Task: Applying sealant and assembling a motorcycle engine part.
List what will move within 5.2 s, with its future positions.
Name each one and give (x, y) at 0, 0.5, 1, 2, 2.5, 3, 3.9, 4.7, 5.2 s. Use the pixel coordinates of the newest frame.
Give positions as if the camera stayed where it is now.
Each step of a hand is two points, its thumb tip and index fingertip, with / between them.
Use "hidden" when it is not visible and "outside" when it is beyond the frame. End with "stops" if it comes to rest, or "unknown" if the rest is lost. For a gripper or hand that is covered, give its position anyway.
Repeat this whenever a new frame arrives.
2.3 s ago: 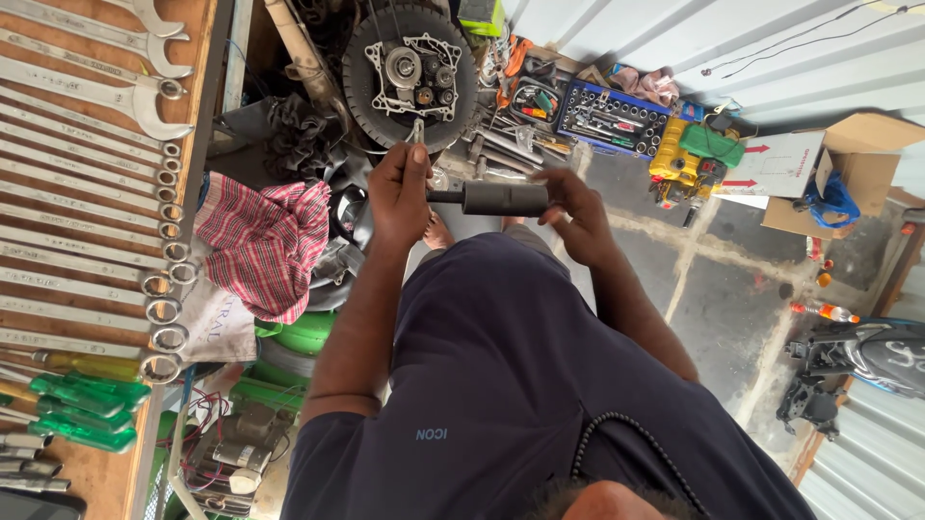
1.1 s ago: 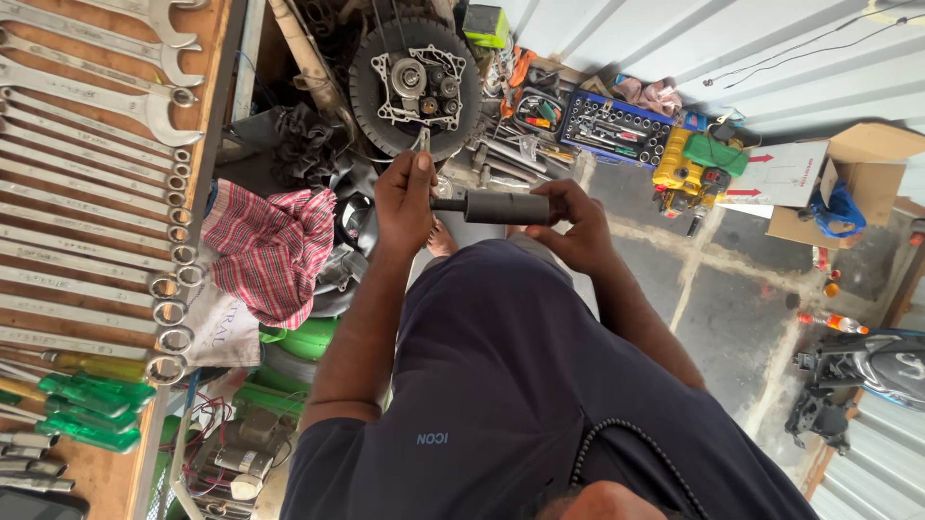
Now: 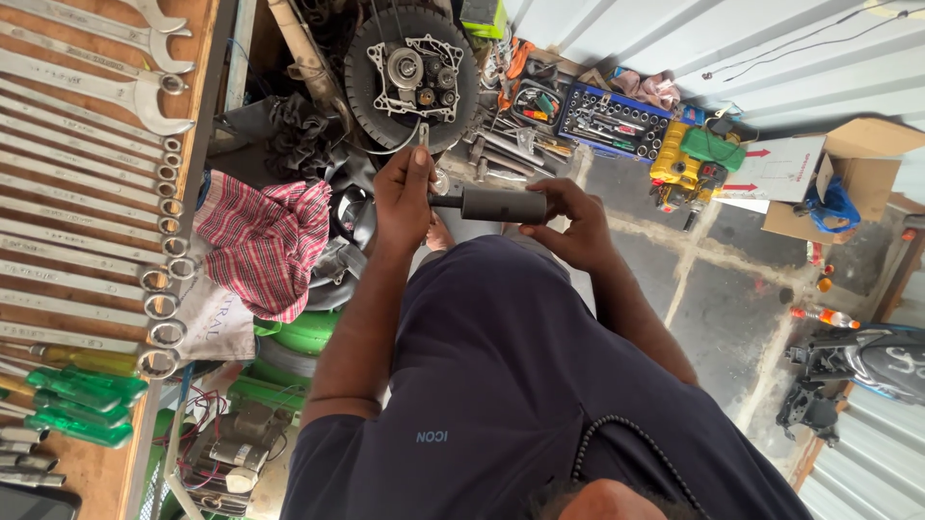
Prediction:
black cylindrical puller with threaded bolt: (497, 205) (493, 202) (493, 205) (514, 238) (513, 238) (513, 237) (514, 229) stops
silver spanner: (423, 139) (416, 135) (422, 139) (416, 179) (415, 180) (416, 178) (417, 170) (414, 165) (410, 166)
left hand: (420, 151)/(434, 176) (413, 148)/(429, 174) (416, 151)/(433, 177) (413, 194)/(431, 220) (412, 193)/(430, 220) (415, 191)/(431, 219) (415, 184)/(432, 210) (412, 178)/(428, 207) (409, 178)/(425, 206)
right hand: (526, 227)/(532, 193) (517, 229)/(530, 182) (517, 229)/(529, 182) (542, 263)/(549, 210) (541, 264)/(548, 211) (543, 263)/(550, 210) (543, 256)/(550, 204) (540, 253)/(546, 201) (538, 251)/(543, 199)

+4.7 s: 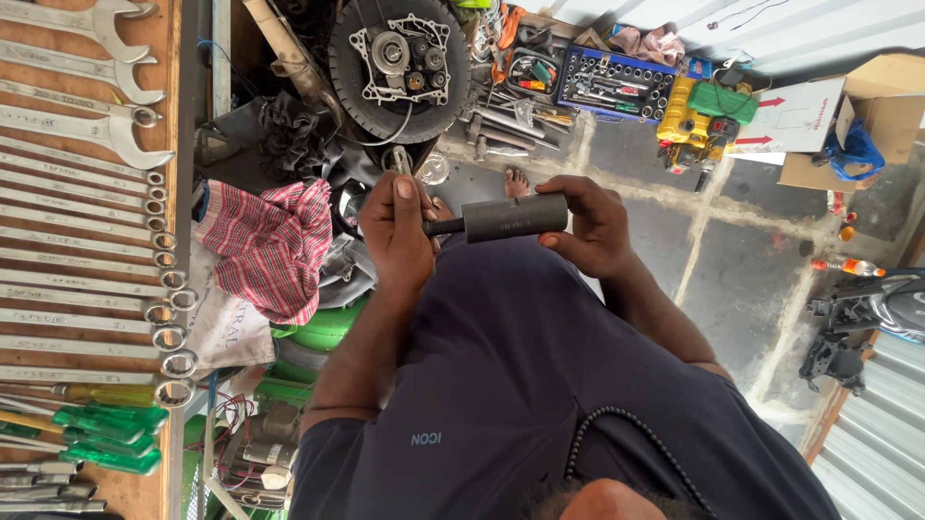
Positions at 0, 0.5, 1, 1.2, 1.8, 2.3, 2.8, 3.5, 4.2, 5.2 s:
black cylindrical puller with threaded bolt: (507, 218) (506, 217) (506, 217) (505, 218) (506, 218) (505, 215) (506, 213) (527, 195) (574, 202) (654, 216)
silver spanner: (402, 165) (398, 165) (401, 164) (399, 166) (401, 167) (400, 163) (403, 161) (505, 134) (549, 135) (586, 150)
left hand: (401, 179)/(422, 206) (398, 179)/(419, 205) (400, 180)/(423, 205) (399, 180)/(422, 205) (401, 180)/(422, 205) (400, 177)/(422, 203) (402, 173)/(423, 198) (511, 154)/(485, 161) (553, 147)/(530, 154) (598, 164)/(574, 195)
right hand: (542, 243)/(544, 187) (540, 241)/(541, 185) (541, 240)/(542, 187) (540, 241)/(540, 188) (541, 241)/(543, 187) (539, 239)/(541, 185) (539, 236)/(541, 182) (546, 223)/(551, 178) (596, 236)/(585, 192) (662, 243)/(677, 192)

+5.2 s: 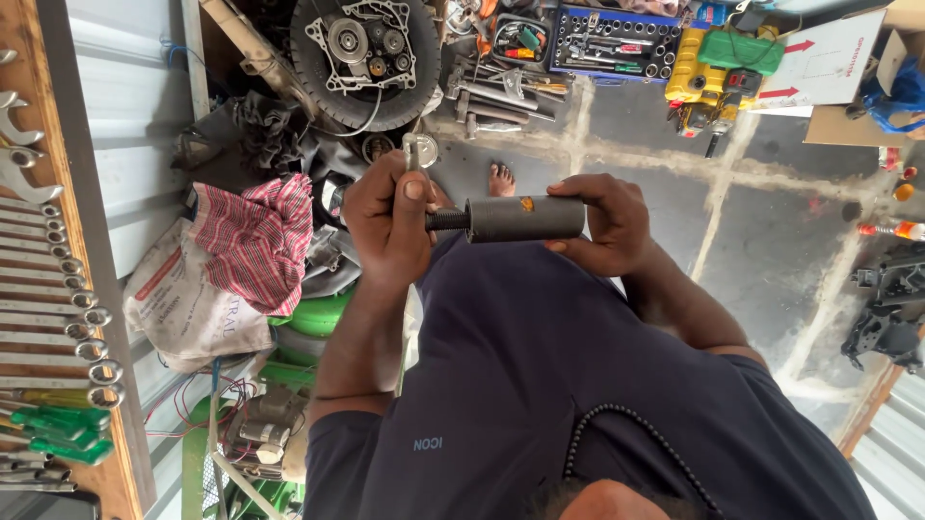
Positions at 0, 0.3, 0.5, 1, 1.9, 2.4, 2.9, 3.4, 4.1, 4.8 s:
black cylindrical puller with threaded bolt: (516, 218) (519, 212) (519, 210) (507, 210) (500, 216) (508, 215) (516, 215) (521, 208) (534, 207) (548, 197)
silver spanner: (412, 159) (411, 151) (406, 159) (388, 163) (389, 170) (399, 168) (409, 167) (417, 164) (426, 156) (444, 141)
left hand: (413, 175)/(418, 203) (414, 168)/(425, 194) (410, 178)/(426, 200) (391, 183)/(412, 203) (387, 183)/(412, 204) (398, 182)/(422, 203) (406, 181)/(428, 203) (415, 179)/(437, 196) (425, 171)/(449, 191) (443, 155)/(464, 177)
right hand: (548, 242)/(558, 186) (553, 236)/(558, 181) (555, 234)/(553, 177) (546, 236)/(552, 172) (539, 235)/(549, 180) (547, 235)/(558, 183) (554, 234)/(565, 182) (566, 214)/(549, 174) (577, 222)/(570, 173) (591, 213)/(584, 165)

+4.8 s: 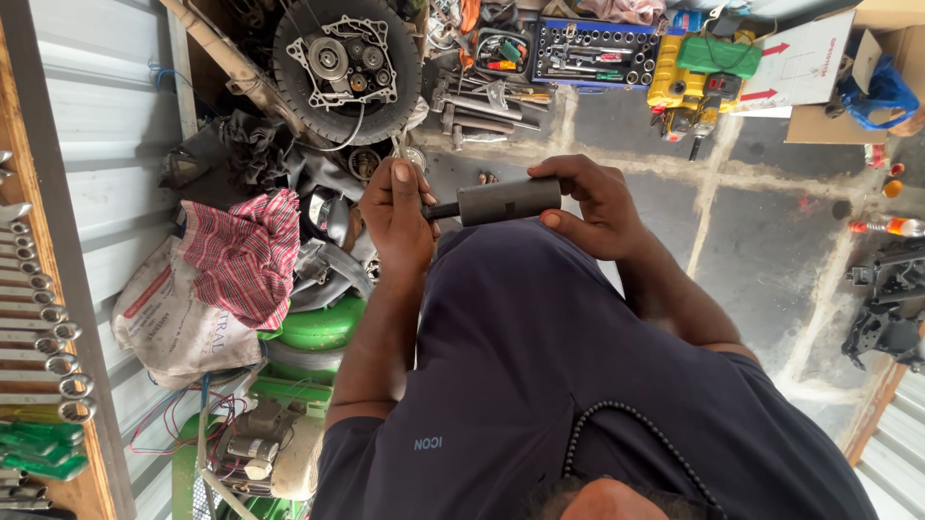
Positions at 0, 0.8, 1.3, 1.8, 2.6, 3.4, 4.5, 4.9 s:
black cylindrical puller with threaded bolt: (503, 202) (490, 202) (482, 201) (479, 202) (485, 205) (480, 194) stops
silver spanner: (399, 152) (387, 150) (379, 155) (376, 154) (382, 156) (383, 141) (384, 140) (390, 143)
left hand: (397, 165)/(423, 186) (388, 161)/(413, 186) (378, 166)/(404, 187) (373, 164)/(399, 186) (381, 168)/(407, 191) (379, 153)/(405, 180) (380, 153)/(403, 180) (386, 156)/(407, 182)
right hand: (545, 217)/(536, 171) (534, 202)/(519, 172) (520, 215)/(511, 167) (516, 220)/(520, 168) (519, 224)/(525, 177) (530, 202)/(523, 167) (511, 223)/(517, 162) (520, 208)/(517, 157)

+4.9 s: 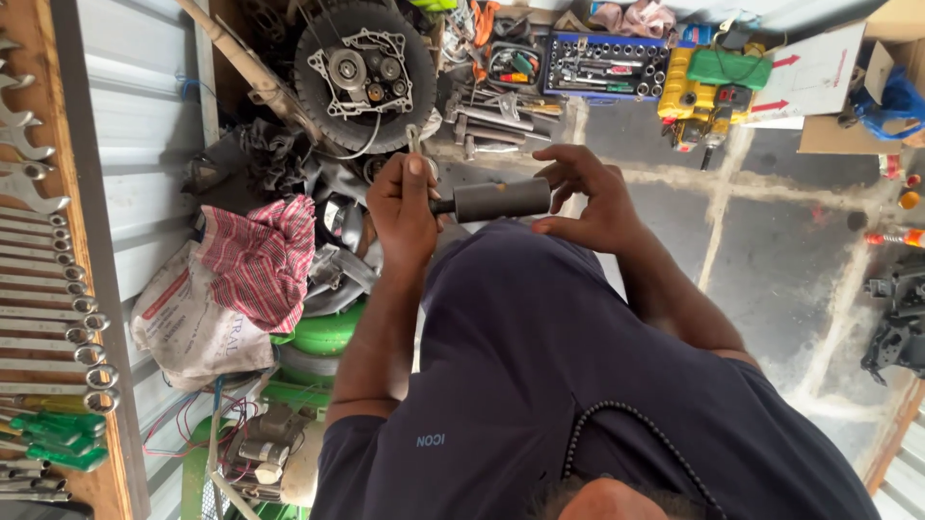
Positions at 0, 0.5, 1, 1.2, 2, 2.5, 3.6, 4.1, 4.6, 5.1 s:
silver spanner: (415, 146) (422, 151) (424, 154) (427, 154) (431, 149) (430, 149) (458, 162) (460, 168) (440, 135) (446, 152)
left hand: (411, 158)/(430, 184) (420, 165)/(438, 189) (423, 169)/(440, 188) (426, 167)/(444, 186) (432, 161)/(447, 184) (430, 162)/(447, 186) (458, 169)/(455, 181) (466, 178)/(454, 192) (442, 150)/(448, 174) (445, 170)/(461, 168)
right hand: (539, 210)/(536, 161) (550, 227)/(543, 170) (556, 204)/(550, 203) (606, 182)/(557, 195) (604, 177)/(549, 194) (540, 224)/(539, 183) (532, 227)/(541, 183) (544, 210)/(526, 181) (525, 219)/(526, 172) (531, 204)/(535, 160)

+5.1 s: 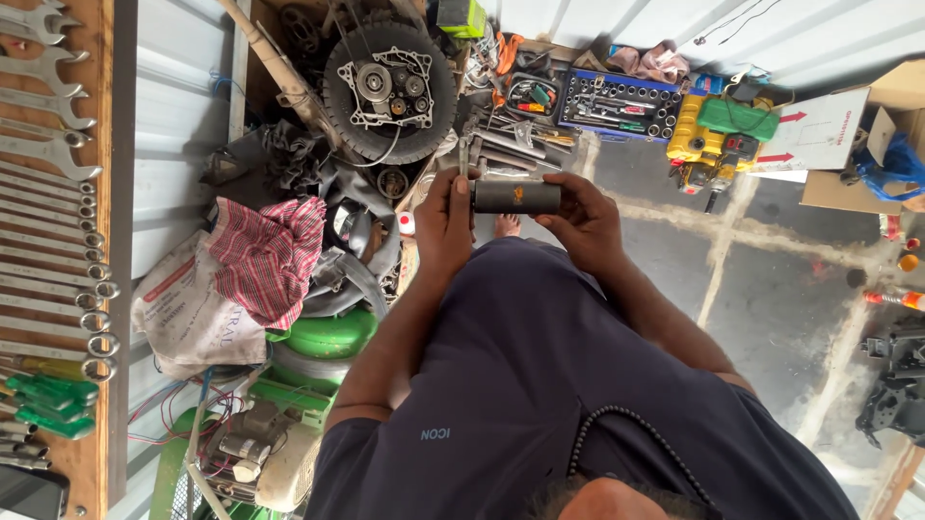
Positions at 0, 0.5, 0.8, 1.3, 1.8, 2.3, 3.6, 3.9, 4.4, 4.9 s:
black cylindrical puller with threaded bolt: (516, 198) (518, 203) (520, 201) (521, 204) (521, 208) (524, 224) (528, 214) (526, 212) (525, 213) (526, 203)
silver spanner: (464, 162) (469, 164) (470, 166) (472, 167) (475, 171) (496, 191) (503, 178) (498, 178) (501, 181) (493, 164)
left hand: (461, 179)/(476, 178) (462, 184)/(477, 167) (465, 184)/(483, 167) (464, 184)/(485, 169) (468, 190)/(488, 174) (487, 201)/(494, 180) (492, 192)/(500, 171) (487, 189)/(495, 172) stops
right hand: (540, 221)/(547, 179) (543, 223)/(552, 185) (551, 216)/(558, 190) (552, 215)/(552, 181) (541, 234)/(546, 190) (562, 199)/(541, 242) (561, 207)/(537, 221) (560, 215)/(542, 221) (549, 221)/(533, 208) (546, 228)/(536, 197)

